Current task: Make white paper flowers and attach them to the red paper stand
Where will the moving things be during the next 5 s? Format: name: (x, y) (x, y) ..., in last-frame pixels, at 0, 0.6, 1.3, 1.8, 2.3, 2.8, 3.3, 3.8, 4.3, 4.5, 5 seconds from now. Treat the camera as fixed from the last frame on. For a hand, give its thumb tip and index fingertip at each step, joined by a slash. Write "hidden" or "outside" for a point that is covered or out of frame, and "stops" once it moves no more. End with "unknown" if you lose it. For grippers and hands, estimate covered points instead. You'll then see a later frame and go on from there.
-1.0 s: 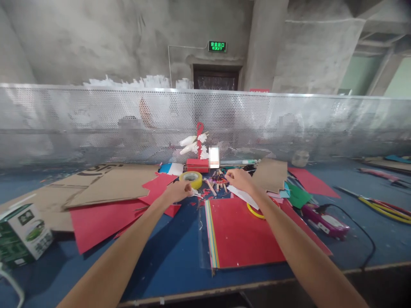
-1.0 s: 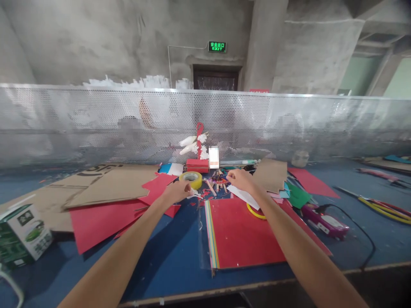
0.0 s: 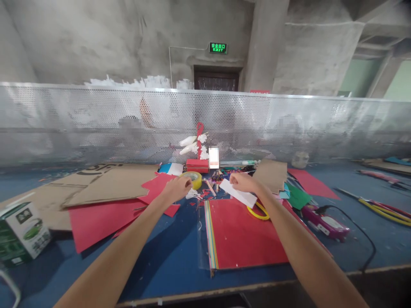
white paper piece: (238, 193) (205, 182) (202, 185) (199, 180) (192, 174) (187, 169) (191, 171) stops
yellow-handled scissors: (258, 209) (258, 209) (258, 209) (258, 206) (249, 197) (236, 184) (229, 188) stops
left hand: (193, 185)/(191, 186) (204, 177)/(194, 161) (204, 182)/(205, 181) (202, 182)/(204, 176) (196, 177)/(198, 170) (194, 173)/(193, 163) (199, 178)/(198, 167) (201, 179)/(200, 167) (198, 175)/(198, 166) (195, 173)/(197, 168) (198, 178)/(200, 172)
right hand: (234, 186)/(231, 184) (210, 183)/(211, 174) (231, 183)/(232, 180) (252, 206)/(257, 201) unknown

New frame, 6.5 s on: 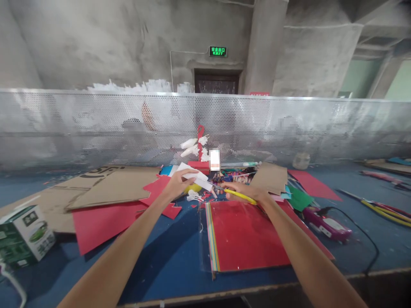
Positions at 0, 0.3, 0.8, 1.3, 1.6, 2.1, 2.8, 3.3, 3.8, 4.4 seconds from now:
white paper piece: (197, 176) (200, 179) (201, 179) (199, 183) (199, 180) (203, 181) (205, 182) (201, 185) stops
left hand: (196, 179)/(198, 174) (200, 181)/(202, 176) (200, 181)/(202, 174) (196, 179)/(197, 175) (194, 175)/(195, 171) (198, 177)/(197, 169) (196, 176)/(198, 173) (199, 184)/(201, 177) (202, 187)/(203, 181) (201, 188)/(203, 181)

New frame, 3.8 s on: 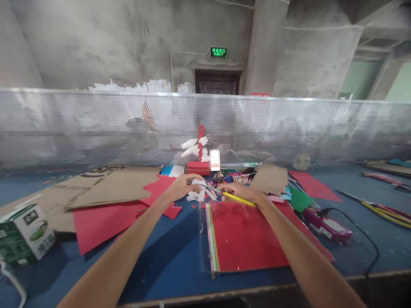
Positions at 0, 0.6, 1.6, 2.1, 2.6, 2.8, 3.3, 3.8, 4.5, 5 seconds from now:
white paper piece: (203, 187) (203, 186) (213, 192) (213, 187) (229, 183) (225, 182) (220, 187) (216, 188) (211, 182) (216, 193)
long white paper strip: hidden hidden (206, 203) (213, 204) (220, 210) (221, 206) (229, 211) (221, 221) stops
yellow-handled scissors: (230, 195) (231, 195) (259, 203) (259, 208) stops
left hand: (203, 187)/(203, 181) (202, 188)/(204, 181) (202, 185)/(206, 182) (207, 185)/(211, 181) (219, 201)/(224, 186) (217, 195)/(221, 181) (216, 196)/(217, 189) (212, 181)/(214, 182) (214, 184)/(206, 184) (214, 183)/(213, 185)
right hand: (222, 200)/(218, 196) (223, 200)/(223, 199) (252, 198)/(254, 195) (219, 193)/(213, 186) (227, 175)/(226, 174) (225, 176)/(225, 176) (222, 180)/(222, 178) (217, 184)/(218, 182) (214, 184)/(214, 181) (215, 186)/(214, 180)

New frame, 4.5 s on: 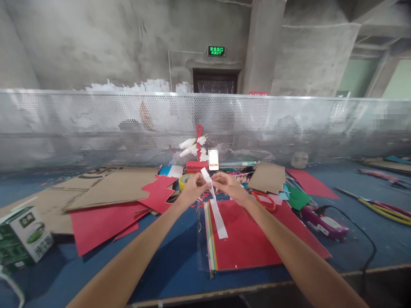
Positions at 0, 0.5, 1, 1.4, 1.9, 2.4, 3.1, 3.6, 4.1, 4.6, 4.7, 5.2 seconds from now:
white paper piece: (209, 181) (214, 192) (212, 194) (210, 192) (213, 190) (212, 190) (211, 192) (208, 189) stops
left hand: (212, 184)/(204, 183) (212, 183)/(211, 184) (213, 185)/(209, 181) (212, 184)/(208, 179) (211, 184)/(210, 187) (210, 185)/(208, 189) (209, 184)/(209, 187) (208, 186)/(209, 190) (208, 186)/(208, 192) (208, 186)/(209, 191) stops

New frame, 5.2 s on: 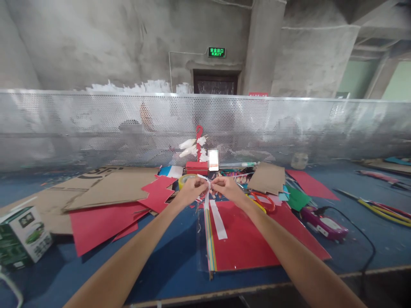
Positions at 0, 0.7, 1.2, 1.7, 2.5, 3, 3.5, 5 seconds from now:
white paper piece: (208, 189) (210, 190) (211, 187) (210, 188) (208, 183) (208, 183) (209, 185) (195, 181)
left hand: (208, 185)/(208, 189) (209, 186)/(207, 189) (213, 188)/(209, 190) (210, 186)/(209, 189) (211, 185)/(208, 189) (213, 188)/(210, 189) (211, 186)/(210, 189) (192, 184)/(192, 184)
right hand: (211, 187)/(211, 187) (211, 186)/(211, 188) (212, 186)/(212, 188) (212, 185)/(212, 187) (213, 183)/(213, 186) (211, 183)/(212, 187) (213, 184)/(213, 186) (223, 180)/(222, 180)

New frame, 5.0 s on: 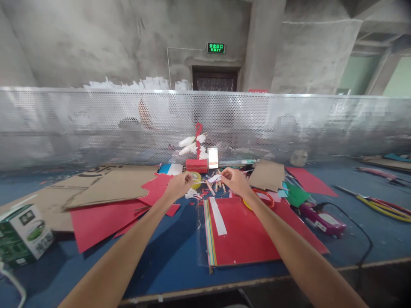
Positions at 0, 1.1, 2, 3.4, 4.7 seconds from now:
white paper piece: (195, 178) (195, 182) (206, 186) (212, 188) (211, 187)
short white paper strip: (215, 178) (236, 208) stops
left hand: (192, 182)/(192, 182) (200, 178)/(198, 178) (205, 186)/(203, 180) (206, 193)/(204, 195) (211, 195)/(212, 189)
right hand: (222, 178)/(222, 177) (217, 190)/(218, 183) (208, 186)/(208, 187) (208, 190)/(207, 190) (211, 181)/(210, 182)

